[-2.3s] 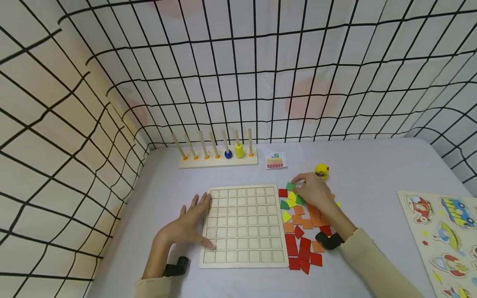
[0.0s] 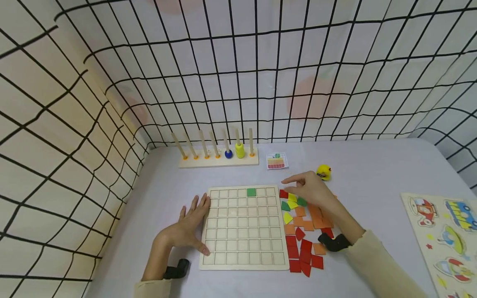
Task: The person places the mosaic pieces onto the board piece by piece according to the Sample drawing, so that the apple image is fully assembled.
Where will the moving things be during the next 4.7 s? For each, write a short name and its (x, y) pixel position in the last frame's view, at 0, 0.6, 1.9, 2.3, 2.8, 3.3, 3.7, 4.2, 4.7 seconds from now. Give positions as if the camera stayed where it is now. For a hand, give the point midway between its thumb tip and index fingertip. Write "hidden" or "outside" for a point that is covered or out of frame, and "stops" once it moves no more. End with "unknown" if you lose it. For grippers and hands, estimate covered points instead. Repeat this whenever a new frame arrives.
green quarter-circle tile: (285, 206) (285, 206) (289, 206) (291, 205) (244, 192) stops
right hand: (286, 185) (299, 201) (291, 207) (292, 205) (249, 193) (246, 193) (246, 193) (274, 188) (308, 198)

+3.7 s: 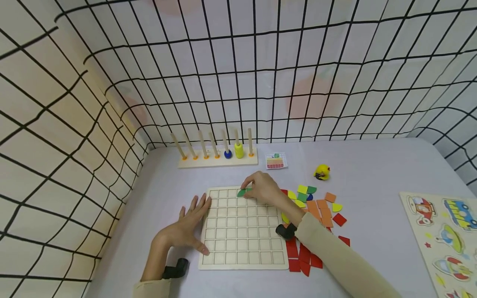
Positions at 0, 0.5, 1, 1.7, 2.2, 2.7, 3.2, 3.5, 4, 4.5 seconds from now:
green quarter-circle tile: (312, 190) hidden hidden (311, 190) (309, 192) (311, 195) (312, 198) (308, 202) (309, 200) (288, 199)
right hand: (245, 192) (273, 188) (307, 198) (313, 192) (310, 193) (312, 197) (313, 200) (311, 198) (309, 201) (288, 200)

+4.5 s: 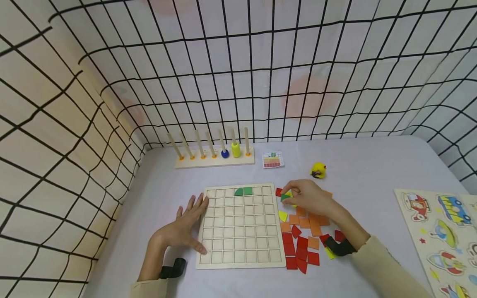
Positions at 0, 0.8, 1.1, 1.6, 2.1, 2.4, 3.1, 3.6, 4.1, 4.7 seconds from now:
green quarter-circle tile: (285, 197) (250, 199) stops
green square tile: (297, 194) (297, 194) (297, 194) (297, 194) (297, 194) (297, 194) (256, 200) (241, 200) stops
right hand: (285, 199) (251, 200) (249, 200) (273, 192) (302, 194) (302, 194) (260, 201) (245, 201) (245, 200) (314, 200)

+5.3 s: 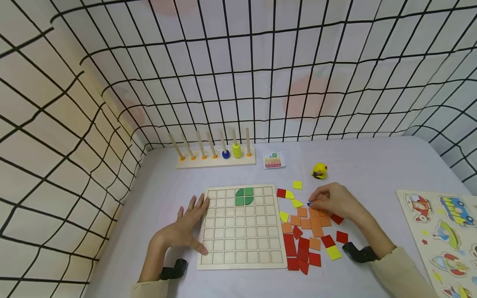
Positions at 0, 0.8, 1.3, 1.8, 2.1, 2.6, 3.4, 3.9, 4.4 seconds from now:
small blue tile: (310, 204) (303, 201) (291, 193) (232, 200) (228, 200) stops
right hand: (313, 203) (308, 201) (294, 195) (237, 201) (233, 203) (234, 205) (264, 193) (302, 191) (291, 195)

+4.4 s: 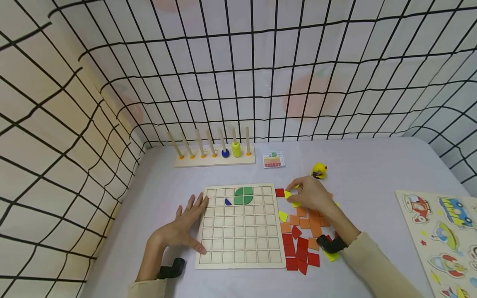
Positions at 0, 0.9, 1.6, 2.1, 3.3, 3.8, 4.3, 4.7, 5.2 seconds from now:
yellow quarter-circle tile: (288, 195) (280, 197) (259, 208) stops
yellow square tile: (297, 184) (297, 184) (297, 184) (297, 184) (295, 189) (269, 199) (250, 210) stops
right hand: (290, 195) (282, 199) (261, 207) (260, 208) (301, 189) (275, 199) (253, 210) (254, 208) (290, 207)

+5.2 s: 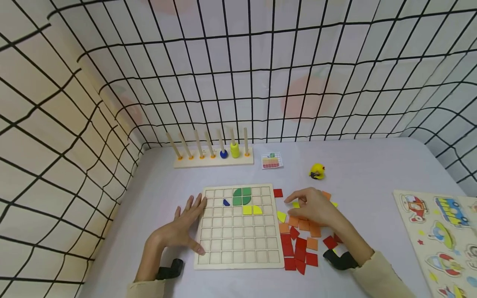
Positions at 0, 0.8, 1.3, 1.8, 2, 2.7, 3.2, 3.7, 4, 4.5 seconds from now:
yellow square tile: (281, 216) (286, 212) (290, 212) (289, 212) (288, 211) (285, 203) (240, 209) stops
right hand: (288, 207) (289, 212) (291, 212) (292, 210) (290, 210) (289, 204) (247, 210) (242, 210) (242, 210) (253, 205)

